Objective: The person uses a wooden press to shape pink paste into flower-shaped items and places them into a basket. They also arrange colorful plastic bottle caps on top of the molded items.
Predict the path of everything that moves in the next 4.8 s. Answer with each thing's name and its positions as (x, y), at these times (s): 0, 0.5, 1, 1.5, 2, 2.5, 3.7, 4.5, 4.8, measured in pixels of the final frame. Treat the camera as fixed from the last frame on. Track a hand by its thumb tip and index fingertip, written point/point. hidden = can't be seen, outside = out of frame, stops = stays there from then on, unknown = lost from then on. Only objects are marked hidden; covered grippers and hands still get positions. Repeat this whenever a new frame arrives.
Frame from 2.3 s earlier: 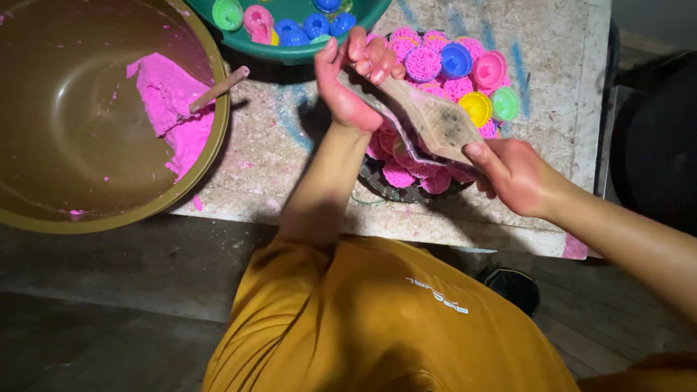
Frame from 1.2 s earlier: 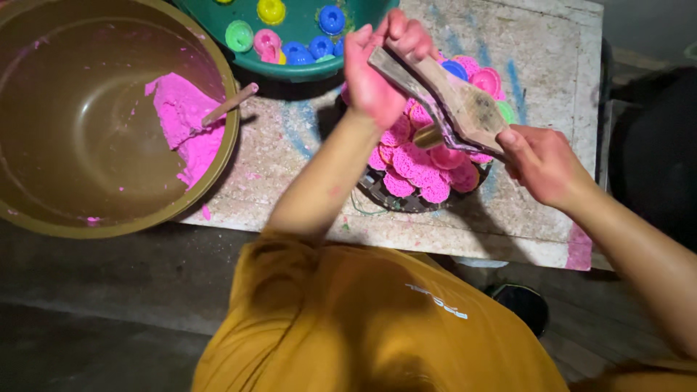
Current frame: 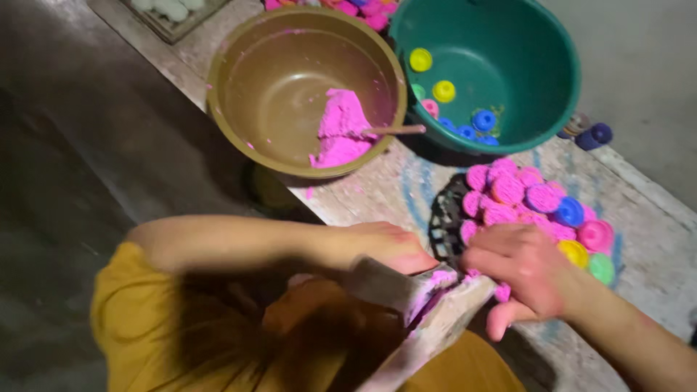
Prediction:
wooden press: (438, 305) (277, 184) (237, 78) (204, 67) (200, 66) (200, 69) (257, 112) (231, 66) (266, 94)
wooden-handled spatula: (387, 132) (387, 132) (348, 126) (363, 90) (336, 110) (345, 101) (284, 124) (299, 90) (276, 114)
left hand: (404, 312)/(429, 289) (192, 170)/(213, 170) (237, 124)/(233, 101) (226, 95)/(219, 76) (220, 80)/(206, 60) (222, 92)/(201, 71) (266, 127)/(271, 99) (237, 94)/(228, 60) (263, 130)/(265, 85)
right hand: (483, 339)/(477, 271) (308, 216)/(331, 198) (350, 126)/(343, 107) (366, 89)/(371, 94) (343, 110)/(345, 114) (341, 105)/(340, 104) (261, 123)/(249, 105) (315, 94)/(296, 79) (256, 104)/(258, 94)

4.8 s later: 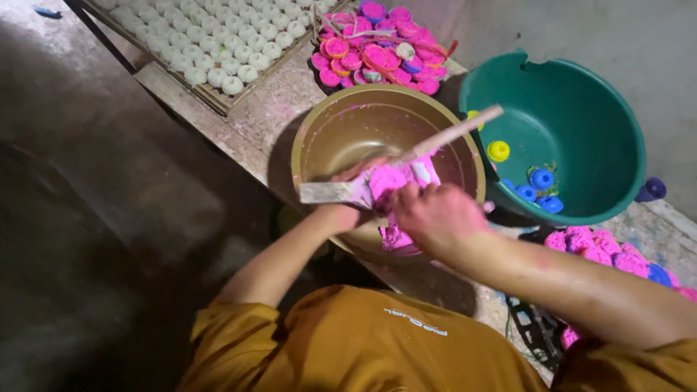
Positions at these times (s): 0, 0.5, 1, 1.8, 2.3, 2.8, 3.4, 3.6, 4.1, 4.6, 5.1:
wooden press: (387, 174) (382, 170) (363, 158) (343, 123) (352, 118) (484, 184) outside outside outside outside outside
wooden-handled spatula: (405, 198) (399, 202) (413, 178) (384, 193) (391, 185) (427, 197) (466, 211) stops
left hand: (384, 211)/(384, 165) (381, 200)/(377, 147) (358, 179)/(349, 127) (351, 134)/(325, 89) (363, 142)/(319, 91) (431, 231)/(441, 228) outside outside outside outside outside
right hand: (416, 205)/(412, 192) (418, 209)/(411, 191) (454, 198)/(426, 179) (392, 208)/(385, 179) (400, 200)/(398, 178) (530, 216)/(554, 160) outside outside outside outside outside

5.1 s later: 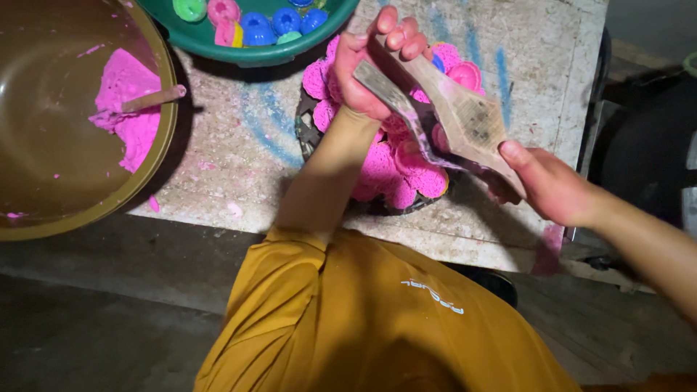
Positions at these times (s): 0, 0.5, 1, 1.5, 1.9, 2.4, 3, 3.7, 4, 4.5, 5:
wooden press: (457, 125) (468, 123) (484, 125) (497, 124) (543, 118) (502, 118) (483, 107) (501, 100) (504, 98) (522, 96) (563, 99)
left hand: (360, 40)/(379, 35) (382, 28)/(405, 27) (408, 23)/(432, 25) (432, 87)/(449, 102) (422, 152)/(431, 102) outside/(451, 26) outside/(430, 20) outside/(443, 10) outside/(450, 4) (464, 56)/(478, 79) (433, 170)/(466, 143)
right hand: (509, 145)/(487, 180) (519, 145)/(502, 190) (538, 148)/(511, 193) (548, 154)/(513, 180) (586, 156)/(528, 167) (548, 146)/(528, 188) (512, 139)/(507, 169) (532, 126)/(530, 150) (535, 123)/(533, 147) (556, 135)/(547, 162) (564, 169)/(556, 170)

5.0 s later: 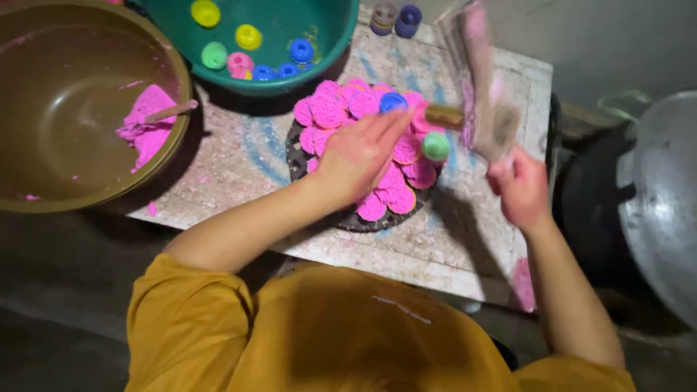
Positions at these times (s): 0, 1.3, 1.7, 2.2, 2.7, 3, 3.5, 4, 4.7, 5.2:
wooden press: (482, 103) outside outside outside outside outside outside outside outside outside
wooden-handled spatula: (168, 113) (168, 113) (115, 105) (146, 154) (143, 141) (103, 97) (54, 120) (52, 117) (4, 85) (54, 107)
left hand: (387, 158)/(408, 131) outside (1, 157)/outside outside outside outside (5, 143)/outside outside outside outside
right hand: (492, 155)/(491, 163) (21, 57)/outside (120, 103)/(113, 97) (127, 146)/(142, 146) (123, 139)/(131, 136) (47, 88)/(51, 88) outside outside outside outside

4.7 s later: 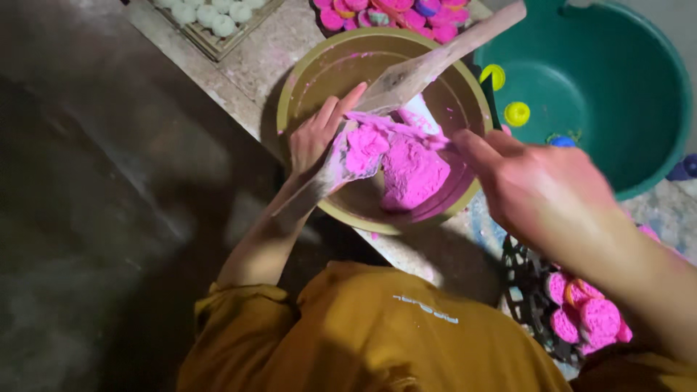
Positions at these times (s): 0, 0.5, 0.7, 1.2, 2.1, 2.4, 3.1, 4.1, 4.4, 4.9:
wooden press: (372, 118) (371, 123) (350, 105) (362, 95) (641, 318) outside outside outside outside outside
wooden-handled spatula: (430, 138) (421, 154) (403, 121) (413, 131) (435, 178) stops
dark woven basket of pink flower shapes: (577, 305) (577, 305) (577, 305) (577, 305) (577, 305) (577, 305) (577, 305) (624, 278) (620, 281) outside
left hand: (371, 151)/(357, 93) (367, 140)/(352, 90) (363, 116)/(338, 85) (369, 124)/(322, 69) (548, 321)/(564, 305) outside (599, 301)/(591, 264) (558, 201)/(549, 198) (547, 207)/(543, 203) outside
right hand: (482, 171)/(456, 137) (456, 185)/(436, 154) (444, 170)/(433, 130) (427, 166)/(425, 140) outside outside outside outside outside outside

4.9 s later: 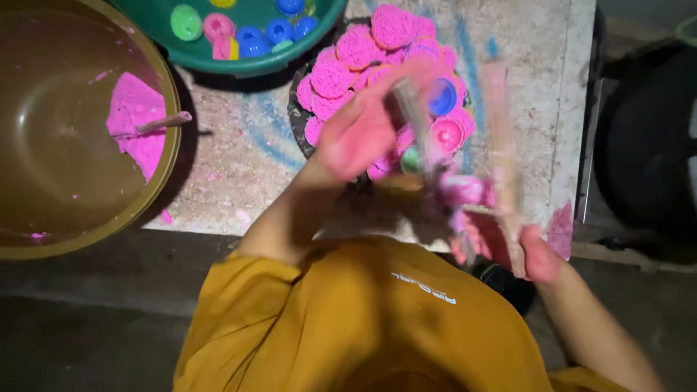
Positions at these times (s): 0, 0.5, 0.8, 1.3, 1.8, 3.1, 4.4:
wooden press: (470, 187) (509, 176) (498, 172) (499, 167) (504, 162) (503, 142) (485, 116)
left hand: (359, 96)/(418, 66) (451, 69)/(484, 71) (441, 61)/(474, 67) (446, 48)/(480, 60) (461, 36)/(489, 49) (420, 7)/(466, 28) outside/(431, 32)
right hand: (534, 227)/(456, 217) (566, 214)/(507, 217) (538, 212)/(494, 219) (538, 205)/(500, 222) (532, 196)/(501, 227) (557, 161)/(517, 183) (521, 141)/(521, 175)

